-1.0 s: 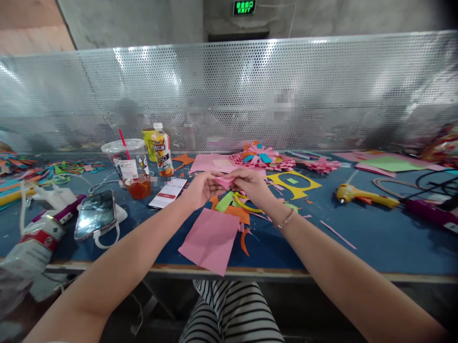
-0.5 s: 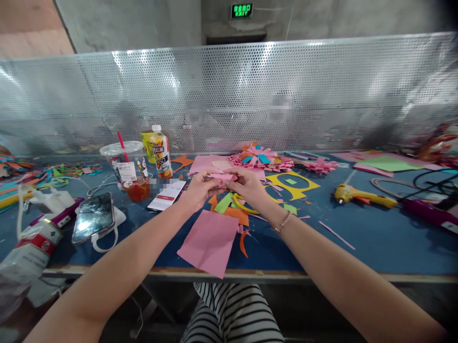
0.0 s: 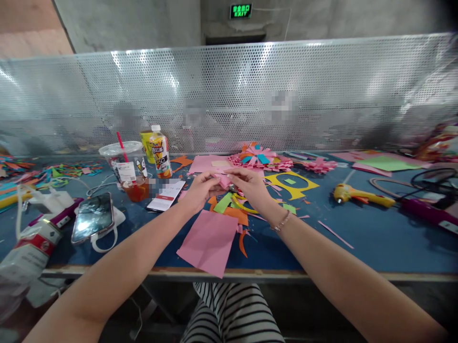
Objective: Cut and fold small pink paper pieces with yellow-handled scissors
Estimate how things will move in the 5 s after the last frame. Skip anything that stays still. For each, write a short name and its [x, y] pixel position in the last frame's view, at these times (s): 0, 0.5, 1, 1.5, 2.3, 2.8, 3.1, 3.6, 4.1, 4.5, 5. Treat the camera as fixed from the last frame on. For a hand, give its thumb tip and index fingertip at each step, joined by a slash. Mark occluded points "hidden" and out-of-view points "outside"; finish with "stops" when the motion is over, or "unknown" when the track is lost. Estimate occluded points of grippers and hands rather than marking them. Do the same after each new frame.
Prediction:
right hand: [228, 176]/[223, 173] [225, 178]/[221, 175] [225, 179]/[220, 175] [225, 178]/[224, 173] [224, 178]/[224, 174] [223, 178]/[223, 175] [223, 178]/[224, 174] [222, 180]/[224, 174] [219, 182]/[222, 181] stops

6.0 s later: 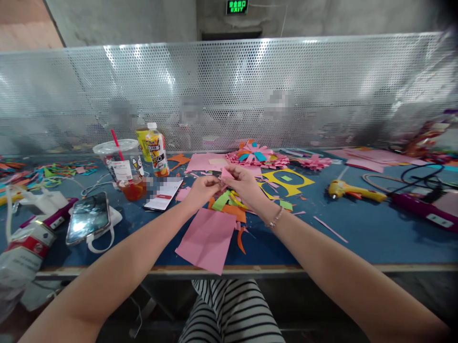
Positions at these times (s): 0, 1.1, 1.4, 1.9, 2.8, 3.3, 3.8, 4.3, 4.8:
left hand: [227, 185]/[224, 189] [232, 190]/[228, 192] [232, 191]/[228, 193] [232, 191]/[228, 193] [226, 182]/[220, 190] [229, 185]/[222, 189] [224, 184]/[221, 186] [216, 179]/[216, 176] [216, 181]/[220, 173]
right hand: [222, 179]/[223, 170] [226, 174]/[230, 175] [228, 172]/[231, 173] [229, 170]/[231, 173] [222, 175]/[226, 181] [226, 172]/[227, 176] [223, 174]/[226, 178] [221, 178]/[223, 180] [222, 180]/[222, 177]

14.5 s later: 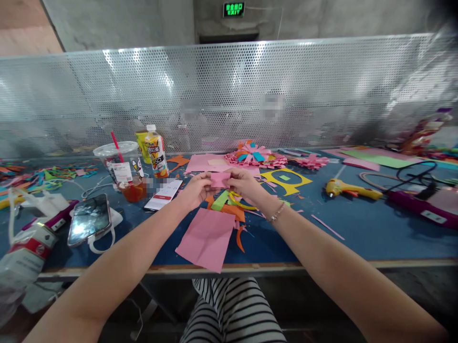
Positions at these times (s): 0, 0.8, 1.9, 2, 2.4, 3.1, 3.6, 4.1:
right hand: [223, 182]/[223, 177] [220, 180]/[219, 177] [221, 181]/[223, 183] [221, 182]/[222, 184] [224, 180]/[225, 182] [225, 175]/[227, 181] [226, 177]/[227, 184] [224, 179]/[228, 187]

